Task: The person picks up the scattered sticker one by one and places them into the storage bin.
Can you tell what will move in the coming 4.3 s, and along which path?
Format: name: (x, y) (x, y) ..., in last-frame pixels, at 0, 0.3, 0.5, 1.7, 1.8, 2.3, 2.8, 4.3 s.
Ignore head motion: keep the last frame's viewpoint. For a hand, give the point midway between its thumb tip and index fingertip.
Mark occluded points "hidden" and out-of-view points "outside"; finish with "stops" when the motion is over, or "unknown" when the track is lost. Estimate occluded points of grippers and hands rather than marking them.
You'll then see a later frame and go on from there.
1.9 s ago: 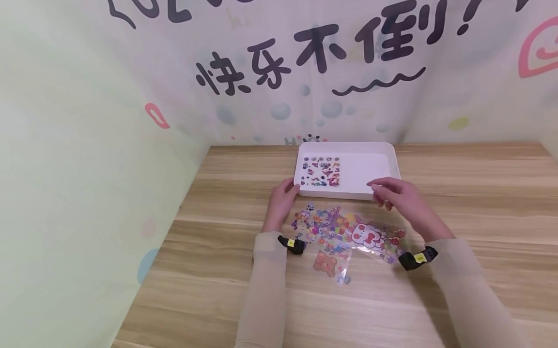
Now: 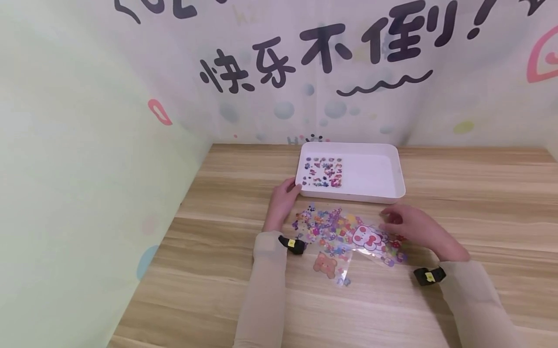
clear sticker sheet with white bunny and red bow: (365, 238) (365, 238) (365, 238) (366, 236) (366, 235) (367, 235) (364, 231) (365, 222)
right hand: (379, 222) (381, 225) (381, 229) (382, 235) (383, 235) (383, 231) (383, 226) (387, 214)

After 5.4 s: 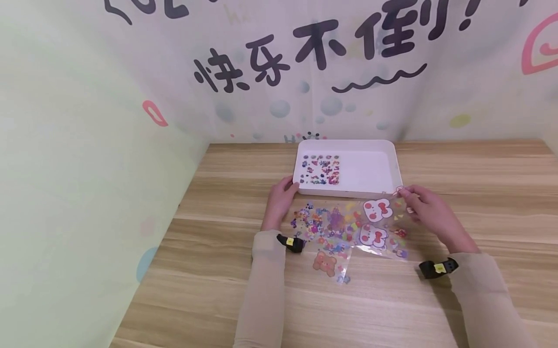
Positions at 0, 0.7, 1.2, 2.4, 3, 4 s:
clear sticker sheet with white bunny and red bow: (373, 211) (376, 199) (379, 194) (367, 176) (351, 162) (342, 159)
right hand: (398, 195) (404, 188) (408, 185) (395, 169) (378, 155) (367, 151)

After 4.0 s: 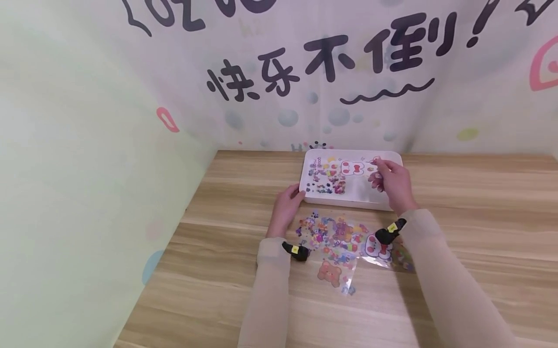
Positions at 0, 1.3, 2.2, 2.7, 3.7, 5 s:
clear sticker sheet with white bunny and red bow: (349, 168) (348, 176) (343, 178) stops
right hand: (374, 161) (370, 165) (364, 174) (362, 175) (362, 176) (370, 173)

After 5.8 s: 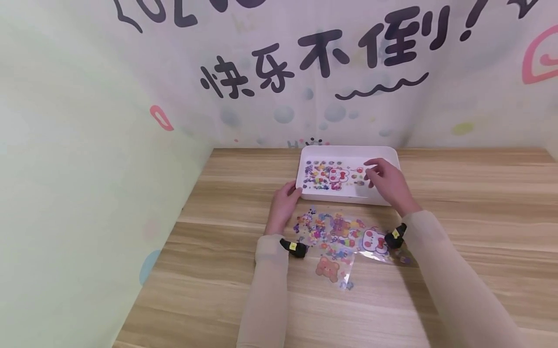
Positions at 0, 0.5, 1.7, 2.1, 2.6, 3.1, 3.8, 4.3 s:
right hand: (364, 167) (371, 178) (395, 209) (391, 217) (394, 224) (394, 234) stops

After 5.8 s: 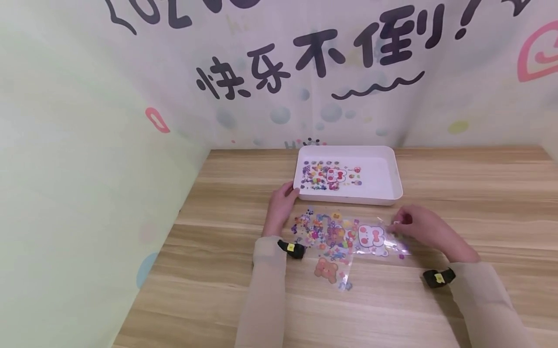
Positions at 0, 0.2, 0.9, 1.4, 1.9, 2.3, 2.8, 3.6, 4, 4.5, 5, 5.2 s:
clear sticker sheet with white bunny and red bow: (367, 235) (368, 234) (371, 229) (372, 223) (376, 218) (379, 215) (385, 209) (388, 205) (392, 203) (394, 198) (394, 193) (385, 186)
right hand: (392, 227) (391, 225) (392, 218) (395, 215) (400, 208) (404, 206) (411, 201) (417, 196) (421, 195) (425, 193) (424, 189) (416, 183)

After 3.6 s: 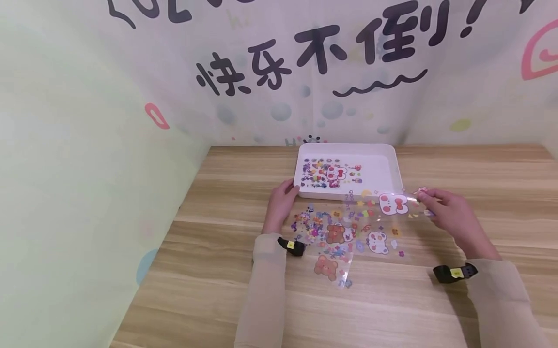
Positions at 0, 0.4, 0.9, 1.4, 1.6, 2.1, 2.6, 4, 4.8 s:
clear sticker sheet with white bunny and red bow: (389, 204) (392, 201) (394, 196) (395, 192) (386, 184) (372, 177) (355, 169) (345, 167) (342, 174)
right hand: (417, 195) (422, 194) (426, 192) (425, 188) (416, 182) (400, 171) (382, 164) (368, 160) (366, 169)

